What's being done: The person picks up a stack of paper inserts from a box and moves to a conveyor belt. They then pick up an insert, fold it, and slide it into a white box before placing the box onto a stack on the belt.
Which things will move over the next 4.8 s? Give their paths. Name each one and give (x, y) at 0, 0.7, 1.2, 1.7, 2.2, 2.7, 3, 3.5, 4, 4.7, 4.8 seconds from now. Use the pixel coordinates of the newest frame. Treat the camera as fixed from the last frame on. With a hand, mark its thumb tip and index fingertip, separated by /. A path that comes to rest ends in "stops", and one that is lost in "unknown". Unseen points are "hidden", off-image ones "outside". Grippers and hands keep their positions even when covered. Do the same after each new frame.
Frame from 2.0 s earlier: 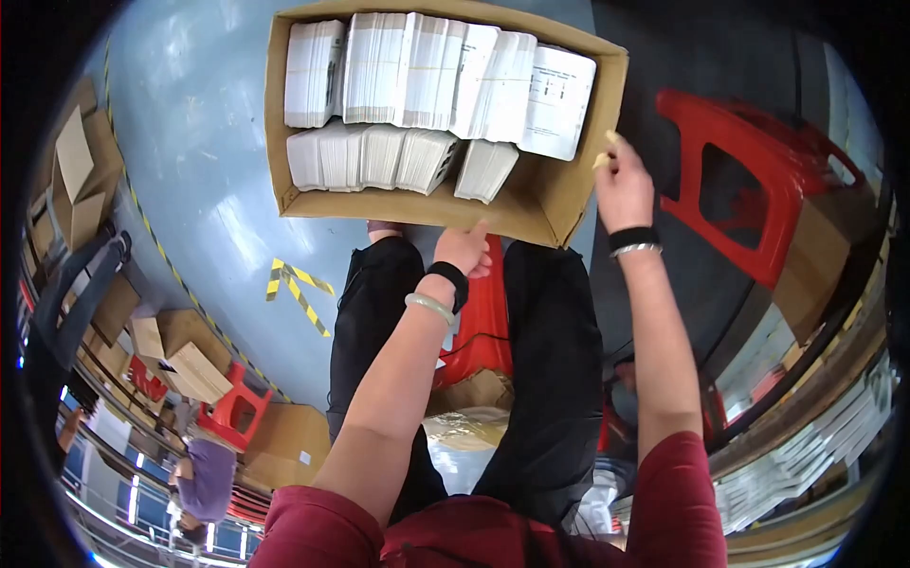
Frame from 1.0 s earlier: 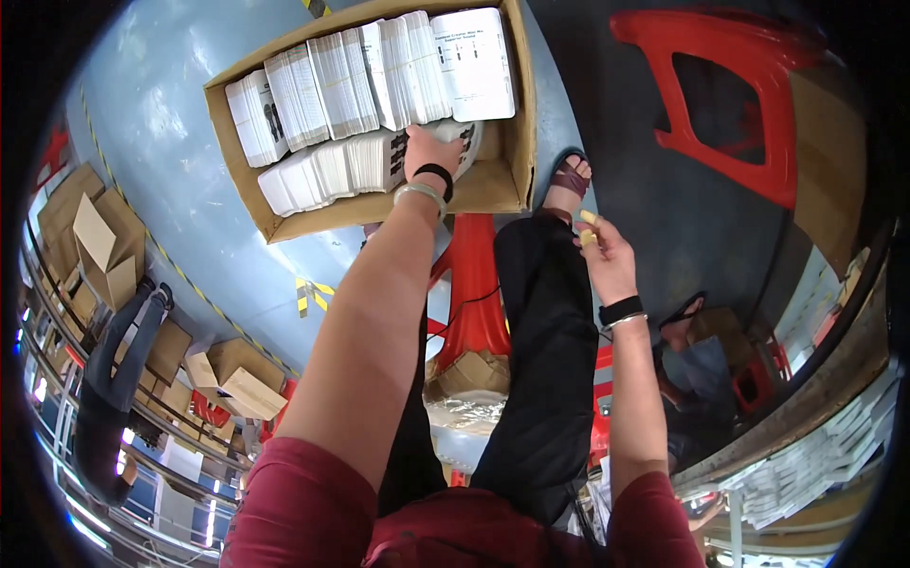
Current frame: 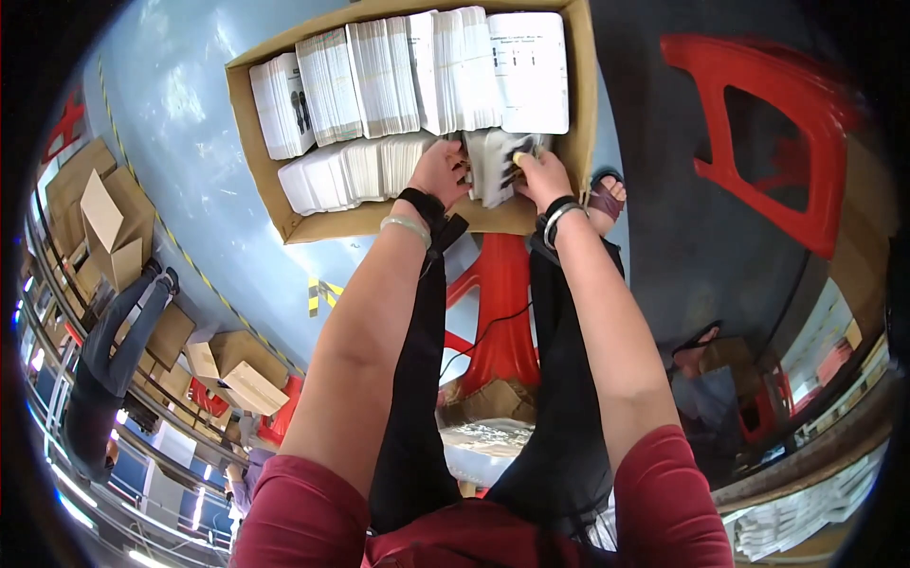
stack of flat white printed cartons: (496, 165) (488, 167) (489, 173) (498, 175) (490, 182) (580, 344) outside (821, 529) (822, 493) (818, 482) (819, 486)
left hand: (459, 139)/(471, 139) (471, 132)/(470, 149) (486, 134)/(478, 156) (504, 140)/(512, 149) (495, 148)/(510, 160) (545, 399)/(562, 287) outside (790, 541)/(834, 515) unknown
right hand: (514, 152)/(521, 146) (477, 145)/(516, 143) (487, 139)/(501, 156) (496, 145)/(514, 139) (487, 162)/(503, 155) (517, 430)/(594, 345) outside (767, 556)/(797, 498) (787, 496)/(797, 459) (785, 501)/(795, 466) (785, 510)/(796, 473)

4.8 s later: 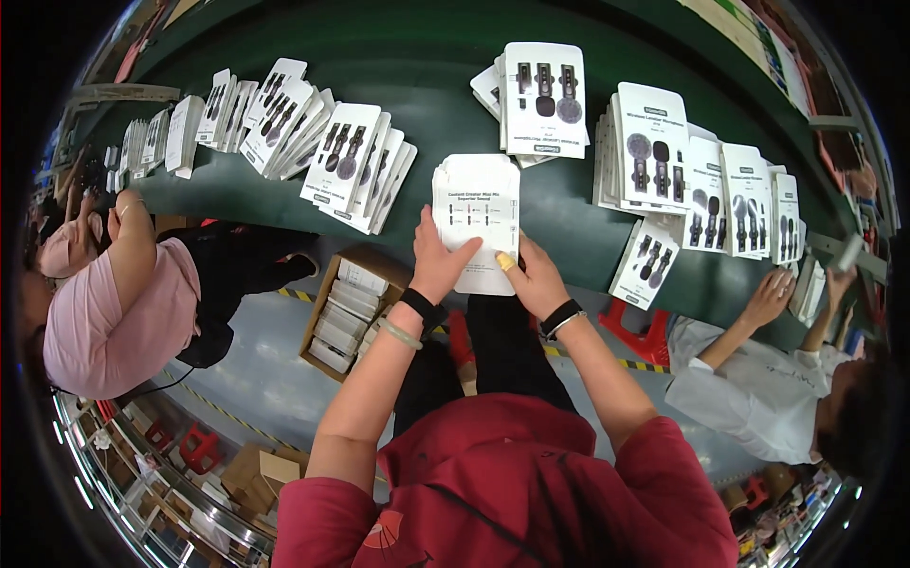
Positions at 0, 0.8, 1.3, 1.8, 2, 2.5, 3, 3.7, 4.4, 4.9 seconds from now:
stack of flat white printed cartons: (476, 222) (567, 203) stops
flat white printed carton with flaps: hidden hidden hidden hidden hidden hidden (438, 222) (502, 240) (531, 274) (552, 271)
left hand: (476, 242)/(428, 206) (285, 324)/(298, 304) (237, 334)/(253, 324) (413, 212)/(390, 199) (425, 211)/(419, 206) (411, 213)/(400, 212) (405, 215)/(400, 221) (523, 225)/(522, 237) (592, 321)/(599, 279) (631, 329)/(628, 288)
right hand: (500, 254)/(508, 229) (646, 402)/(648, 382) outside/(746, 561) (619, 342)/(612, 317) (617, 311)/(606, 293) (598, 281)/(587, 264) (610, 279)/(597, 263) (611, 246)/(615, 227) (690, 297)/(684, 283) (700, 305)/(704, 293)

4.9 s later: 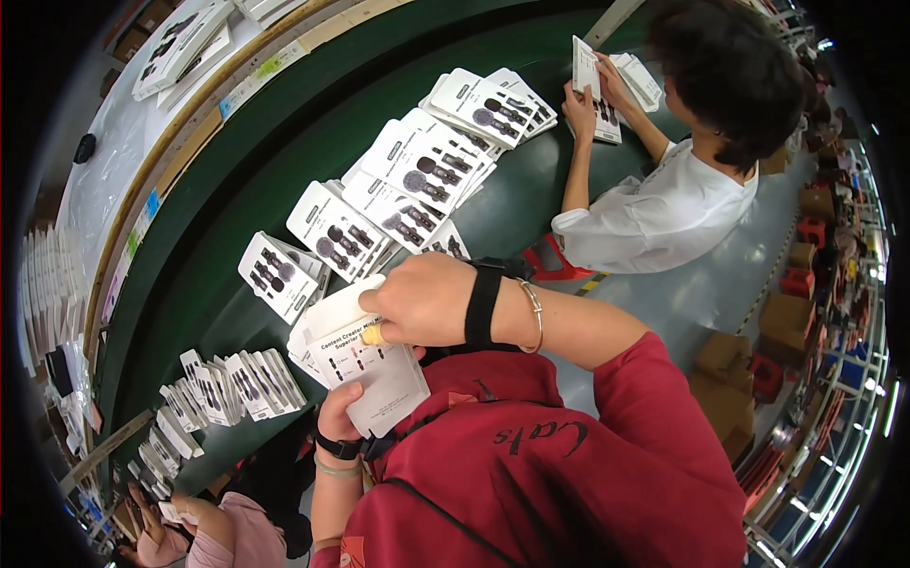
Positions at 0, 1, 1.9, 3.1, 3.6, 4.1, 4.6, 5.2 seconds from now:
flat white printed carton with flaps: (365, 356) (392, 352) (370, 362) (374, 355) stops
right hand: (381, 333)/(392, 311) (385, 335)/(380, 317) (378, 343)/(373, 321) (392, 331)/(386, 307) (388, 331)/(383, 310) (385, 332)/(380, 309) (386, 333)/(380, 310) (429, 236)/(437, 181)

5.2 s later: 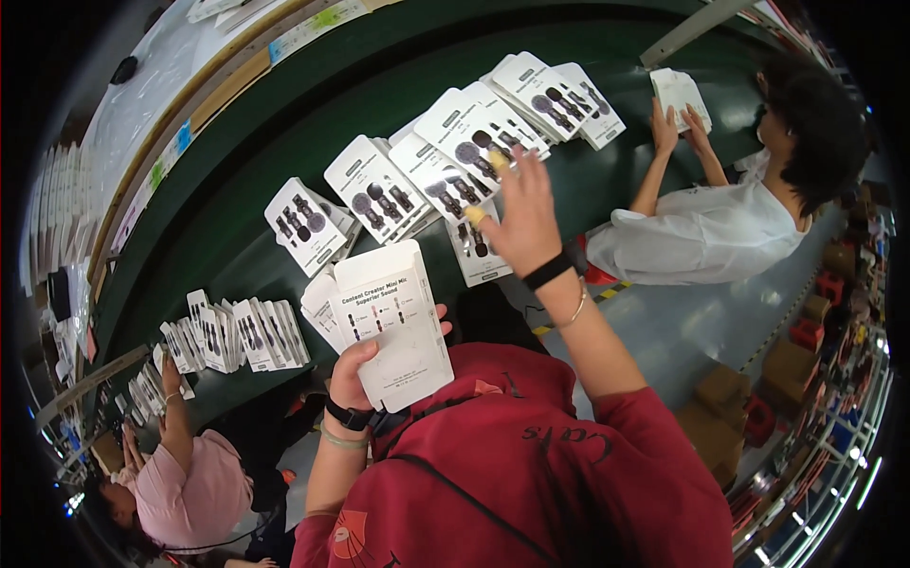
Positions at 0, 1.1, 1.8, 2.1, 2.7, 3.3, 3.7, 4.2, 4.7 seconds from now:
flat white printed carton with flaps: (394, 325) (388, 316) (387, 321) (387, 323) (337, 344) (298, 359) (310, 353) hidden hidden
white microphone box: (473, 135) (526, 121) (537, 126) (539, 126) (496, 119) stops
small white microphone box: (475, 248) (475, 248) (475, 248) (475, 248) (475, 248) (475, 248) (484, 235) (528, 263) (531, 264)
right hand: (473, 210)/(492, 157) (589, 140)/(520, 132) (600, 147)/(532, 137) (595, 151)/(542, 140) (500, 166)/(526, 126) (489, 207)/(501, 177) (472, 271)/(497, 236) (567, 272)/(523, 257) (570, 273)/(525, 257)

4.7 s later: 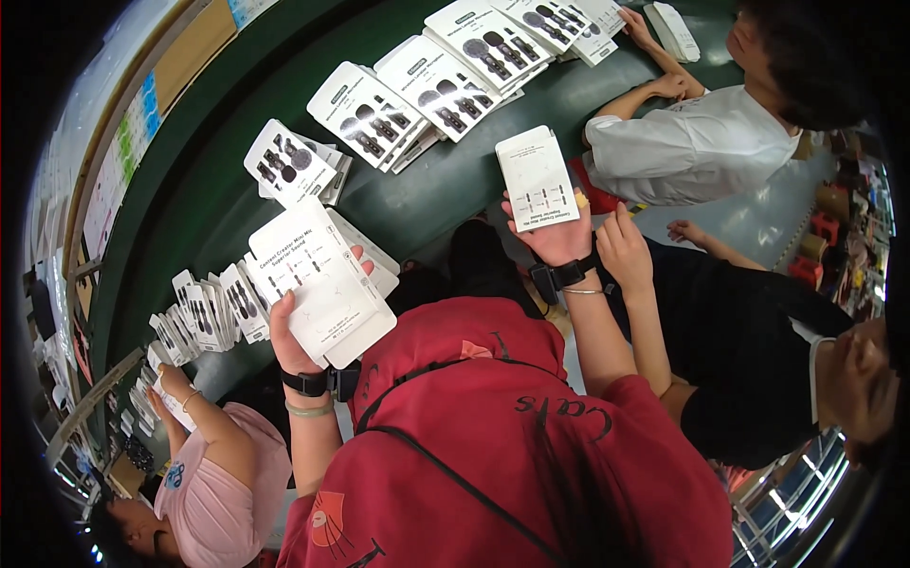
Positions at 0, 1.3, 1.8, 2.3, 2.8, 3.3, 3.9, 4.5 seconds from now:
flat white printed carton with flaps: hidden (303, 311) (288, 333) (291, 329) (299, 327) (304, 317) (299, 327) (295, 337)
small white microphone box: (536, 179) (471, 226) (426, 207) (449, 221) (457, 227) (563, 163) (488, 239) (469, 239)
right hand: (578, 185)/(529, 173) (506, 202)/(464, 215) (390, 234)/(363, 269) (484, 205)/(445, 221) (491, 212)/(452, 223) (599, 188)/(549, 167) (524, 229)/(482, 231) (504, 227)/(462, 234)

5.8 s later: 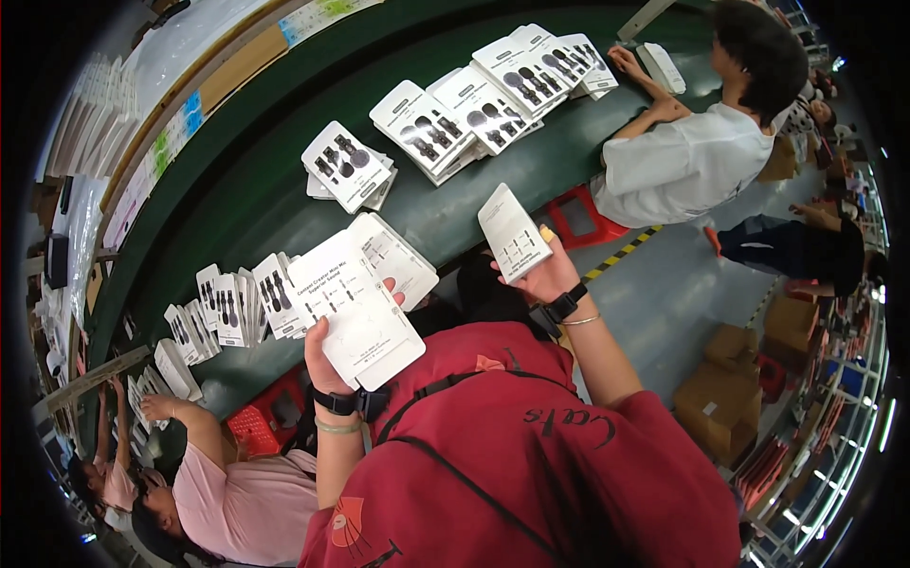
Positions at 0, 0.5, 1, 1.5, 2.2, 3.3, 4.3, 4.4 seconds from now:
flat white printed carton with flaps: (355, 310) (354, 310) (352, 312) (358, 297) (350, 286) (358, 267) hidden hidden
small white microphone box: (513, 233) (503, 216) (509, 190) (507, 179) (528, 139) stops
left hand: (321, 319)/(362, 273) (320, 320)/(360, 274) (322, 320)/(361, 274) (330, 307)/(372, 267) (325, 294)/(361, 248) (330, 283)/(356, 235) unknown
right hand: (547, 225)/(507, 228) (498, 242)/(517, 215) (503, 226)/(522, 191) (503, 219)/(521, 182) outside unknown

